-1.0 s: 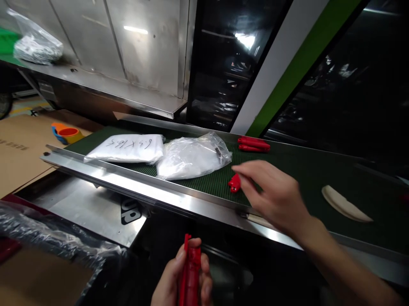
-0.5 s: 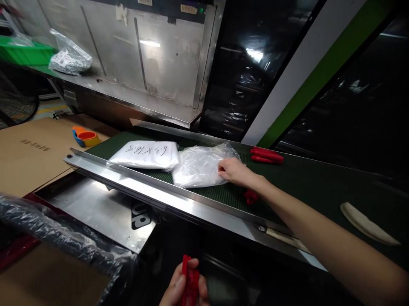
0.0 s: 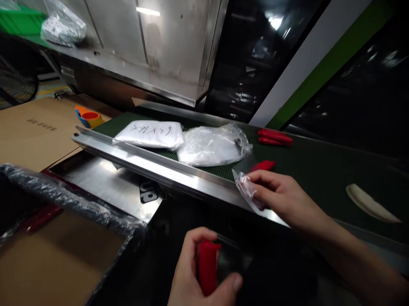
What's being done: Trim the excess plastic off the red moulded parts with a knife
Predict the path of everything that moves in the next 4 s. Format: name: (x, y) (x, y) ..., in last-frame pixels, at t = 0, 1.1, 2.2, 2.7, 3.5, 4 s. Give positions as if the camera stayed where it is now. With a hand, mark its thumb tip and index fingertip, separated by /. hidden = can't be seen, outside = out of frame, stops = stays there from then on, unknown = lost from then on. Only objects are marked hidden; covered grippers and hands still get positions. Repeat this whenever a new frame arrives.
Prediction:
red moulded plastic part: (208, 266) (233, 257) (251, 265) (251, 264) (227, 259) (218, 262)
small clear plastic bag: (248, 190) (265, 248) (254, 264) (254, 262) (227, 246) (218, 239)
left hand: (240, 268)/(214, 240) (240, 261)/(233, 236) (230, 246)/(227, 255) (223, 246)/(220, 244) (213, 239)/(207, 239) (207, 246)/(208, 244)
right hand: (241, 183)/(239, 188) (257, 268)/(250, 255) (280, 305)/(276, 301) (278, 298)/(278, 297) (247, 295)/(243, 288) (234, 290)/(226, 284)

